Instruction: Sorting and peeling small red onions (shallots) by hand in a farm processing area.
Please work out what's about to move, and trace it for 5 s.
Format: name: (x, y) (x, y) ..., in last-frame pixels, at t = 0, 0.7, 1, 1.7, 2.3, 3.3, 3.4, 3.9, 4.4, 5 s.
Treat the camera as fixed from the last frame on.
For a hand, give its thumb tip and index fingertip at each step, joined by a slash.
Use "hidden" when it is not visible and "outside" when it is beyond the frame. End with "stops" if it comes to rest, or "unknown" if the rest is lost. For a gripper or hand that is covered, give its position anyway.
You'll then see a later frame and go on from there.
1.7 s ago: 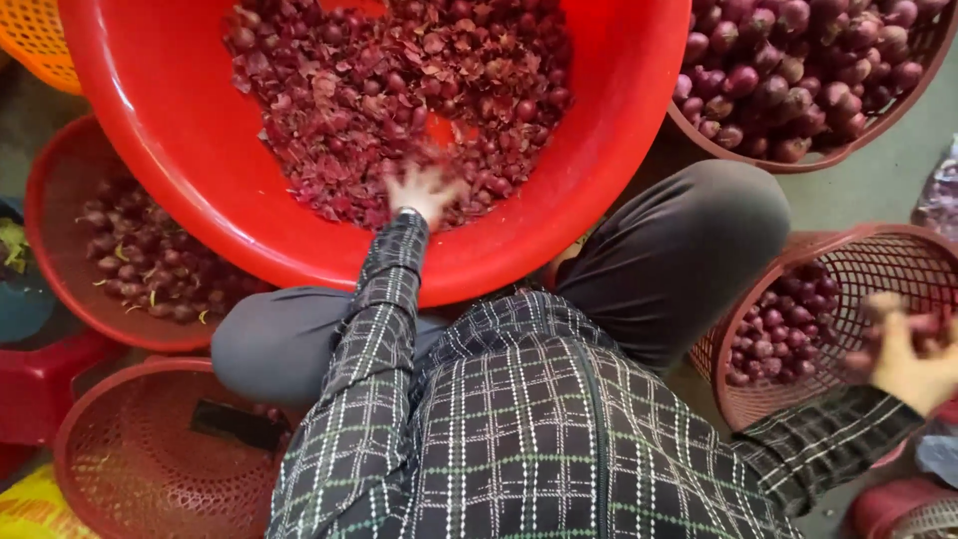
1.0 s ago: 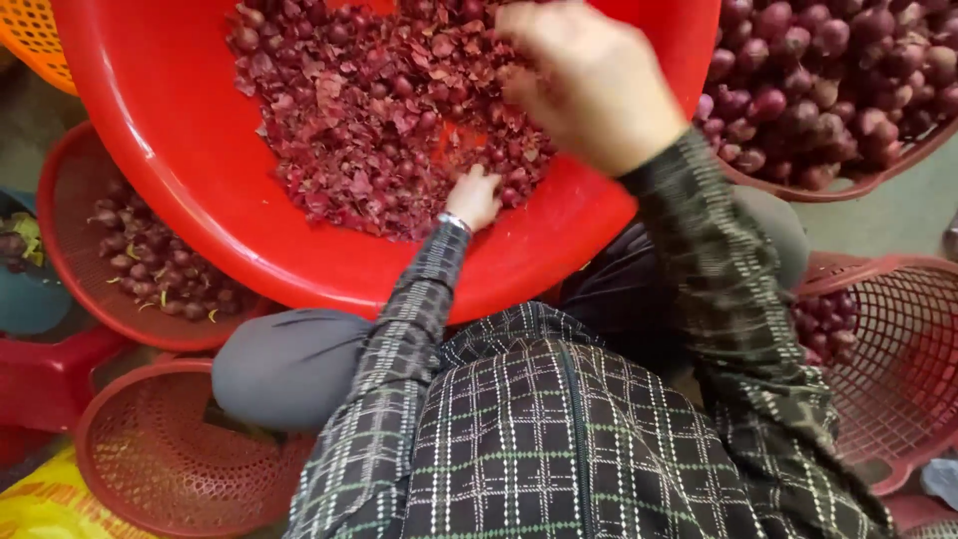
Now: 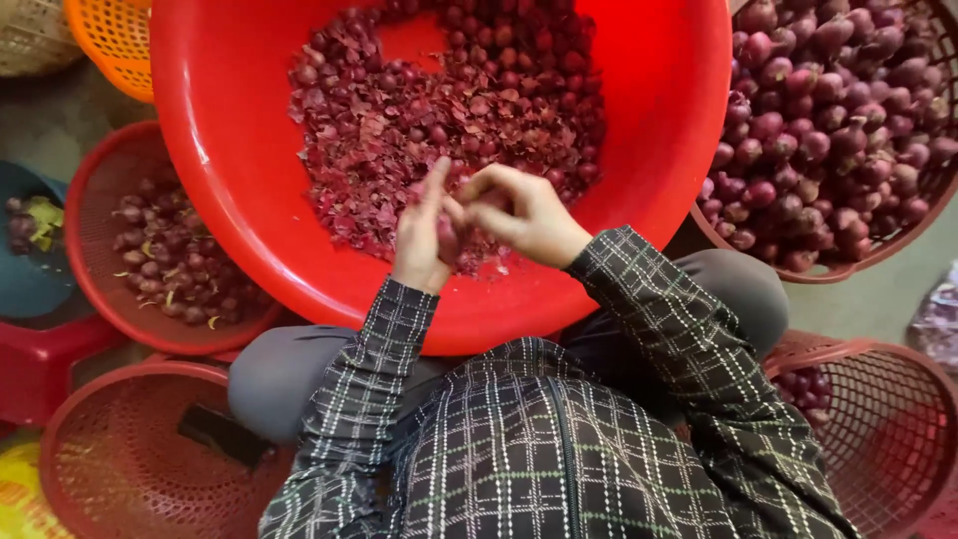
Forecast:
handful of red shallots: (454, 228) (495, 194) (538, 185) (607, 159) (566, 162) (502, 206) (502, 201) (944, 464) hidden hidden
small red shallot: hidden hidden hidden hidden hidden hidden hidden (460, 187) (477, 209) (465, 193)
left hand: (434, 177)/(445, 157) (397, 175)/(376, 128) (472, 238)/(476, 235) (479, 231)/(486, 220) (502, 227)/(505, 218) (459, 183)/(472, 164) (445, 180)/(458, 160) (443, 185)/(450, 158) (462, 199)/(460, 173) (474, 209)/(458, 167)
right hand: (466, 223)/(461, 201) (478, 183)/(473, 173) (538, 129)/(506, 138) (613, 95)/(579, 114) (528, 152)/(518, 133) (493, 169)/(471, 173) (498, 164)/(474, 169) (951, 418)/outside (530, 261)/(521, 220) (470, 211)/(470, 185)

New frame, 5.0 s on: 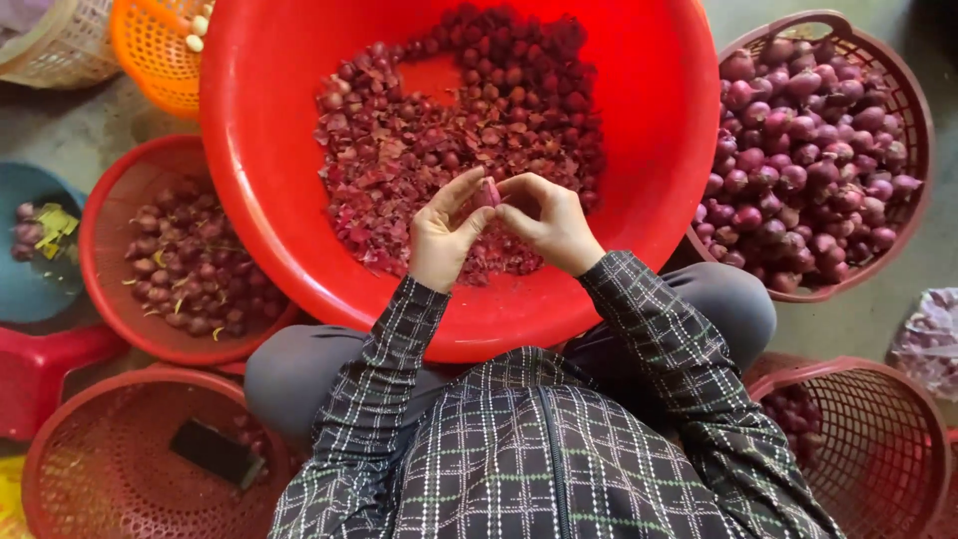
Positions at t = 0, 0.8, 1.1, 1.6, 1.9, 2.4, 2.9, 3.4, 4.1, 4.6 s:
small red shallot: (488, 195) (493, 217) (498, 213) (498, 215) (493, 217) (494, 204) (504, 215) (486, 212) hidden hidden
left hand: (496, 209)/(483, 171) (502, 232)/(502, 195) (505, 226)/(496, 181) (498, 224)/(493, 199) (482, 215)/(489, 198) (485, 208)/(486, 193) (501, 220)/(497, 209) (466, 189)/(476, 192) (509, 49)/(502, 31) (577, 155)/(562, 134)
right hand: (492, 211)/(492, 189) (510, 211)/(504, 210) (516, 209)/(511, 207) (520, 206)/(515, 204) (528, 204)/(523, 198) (497, 229)/(489, 182) (498, 235)/(497, 204) (482, 240)/(485, 194) (612, 250)/(605, 207) (640, 239)/(630, 200)

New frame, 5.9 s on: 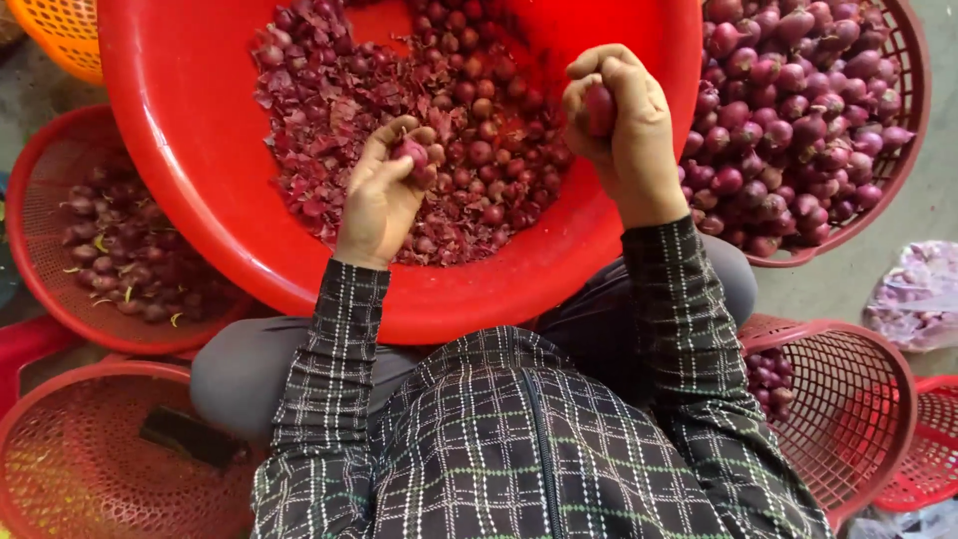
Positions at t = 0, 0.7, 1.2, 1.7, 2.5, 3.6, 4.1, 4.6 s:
small red shallot: (412, 157) (465, 164) (463, 171) (468, 160) (461, 164) (465, 179) (448, 188) (480, 180)
handful of red shallots: (596, 108) hidden hidden hidden hidden hidden hidden (502, 151)
left hand: (412, 156)/(414, 122) (454, 162)/(456, 155) (437, 157)/(439, 167) (407, 150)/(408, 152) (474, 193)/(453, 197) (455, 177)/(462, 159) (432, 181)/(437, 179) (490, 200)/(482, 156)
right hand: (596, 72)/(573, 73) (443, 194)/(453, 147) (448, 195)/(451, 162) (472, 162)/(451, 135) (478, 156)/(458, 155) (473, 155)/(455, 164) (462, 172)/(450, 181) (515, 122)/(487, 131)

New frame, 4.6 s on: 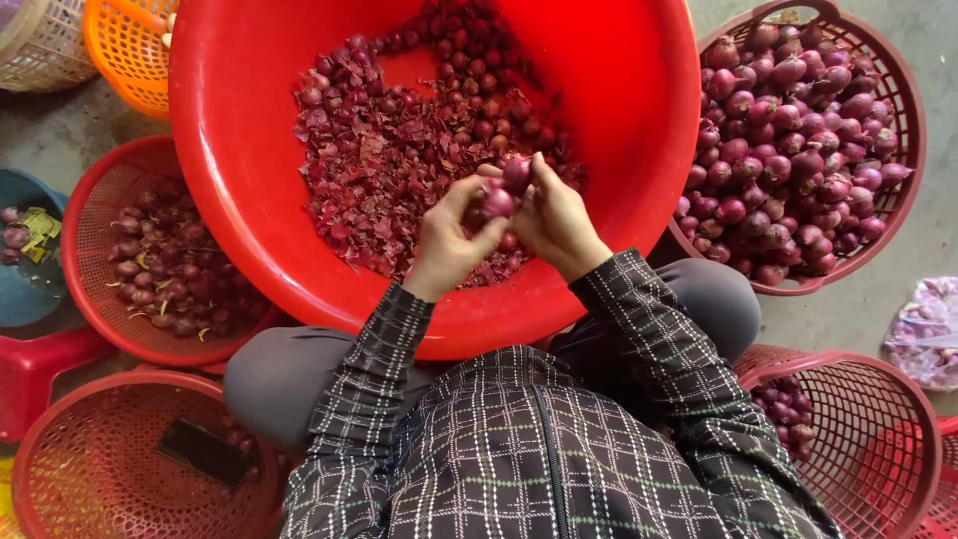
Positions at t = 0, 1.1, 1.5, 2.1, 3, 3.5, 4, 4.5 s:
handful of red shallots: (516, 177) (603, 146) (580, 145) (470, 211) (593, 415) (601, 389) (602, 418) (589, 389)
left hand: (504, 220)/(498, 180) (489, 188)/(499, 177) (484, 222)/(480, 205) (436, 160)/(465, 167) (440, 273)/(457, 255) (488, 345)/(475, 334) (506, 336)/(516, 331) (612, 440)/(610, 396)
right hand: (528, 151)/(503, 159) (618, 89)/(585, 104) (586, 99)/(557, 95) (458, 233)/(457, 176) (590, 391)/(576, 375) (615, 374)/(602, 352) (606, 383)/(592, 376) (618, 350)/(584, 341)

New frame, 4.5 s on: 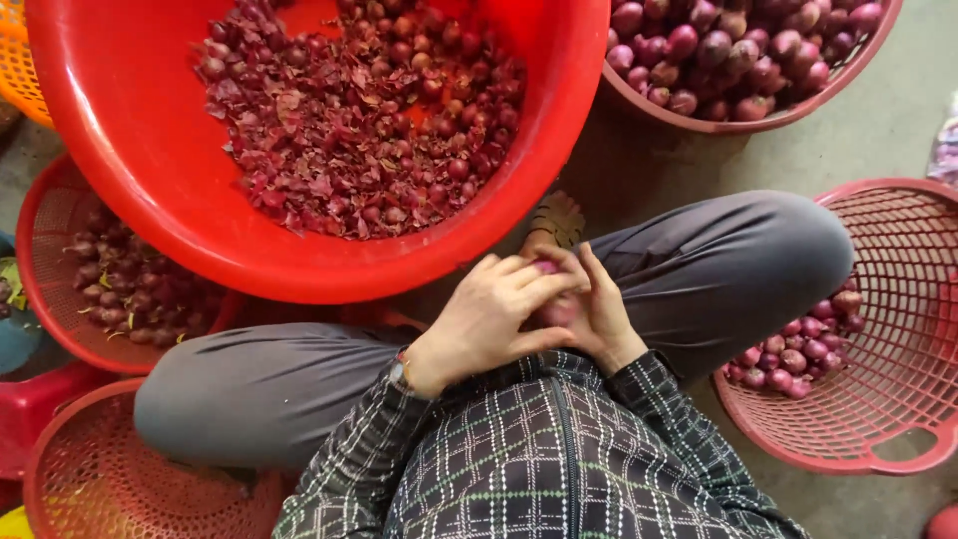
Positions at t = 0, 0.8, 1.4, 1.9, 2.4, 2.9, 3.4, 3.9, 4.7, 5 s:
small red shallot: hidden hidden hidden (428, 129) (424, 124) (423, 129) (426, 125) (422, 129) (406, 130) (435, 139)
left hand: (574, 330)/(564, 284) (392, 368)/(396, 313) (479, 168)/(481, 156) (427, 134)/(419, 96) (429, 145)/(409, 92) (434, 144)/(417, 103) (419, 137)/(411, 98) (419, 142)/(388, 90) (392, 136)/(400, 114) (418, 143)/(433, 129)
right hand: (586, 246)/(549, 247) (830, 256)/(866, 246) (460, 100)/(453, 90) (438, 140)/(437, 120) (436, 145)/(432, 111) (441, 145)/(431, 110) (434, 137)/(439, 119) (435, 144)/(441, 125) (451, 175)/(451, 164) (431, 148)/(417, 106)

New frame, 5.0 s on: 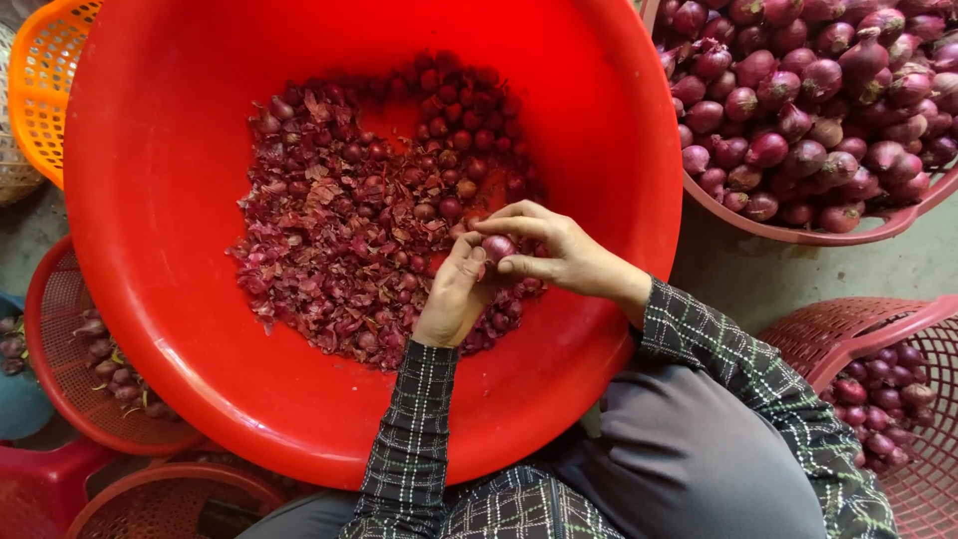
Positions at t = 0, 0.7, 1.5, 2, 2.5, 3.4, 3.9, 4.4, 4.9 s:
small red shallot: (497, 249) (501, 254) (506, 244) (509, 244) (312, 237) hidden hidden hidden hidden
few red shallots: hidden hidden hidden hidden hidden hidden hidden (498, 260) (477, 243)
left hand: (476, 250)/(491, 230) (499, 264)/(493, 242) (486, 261)/(495, 268) (515, 269)/(501, 223) (312, 247)/(311, 234) (504, 152)/(500, 121) (480, 198)/(490, 171) (486, 230)/(497, 203) (465, 232)/(472, 198)
right hand: (496, 265)/(479, 216) (498, 280)/(488, 233) (495, 264)/(494, 228) (499, 262)/(498, 237) (522, 219)/(515, 188) (571, 175)/(560, 159) (563, 181)/(549, 168) (513, 242)/(500, 203) (520, 218)/(517, 213)

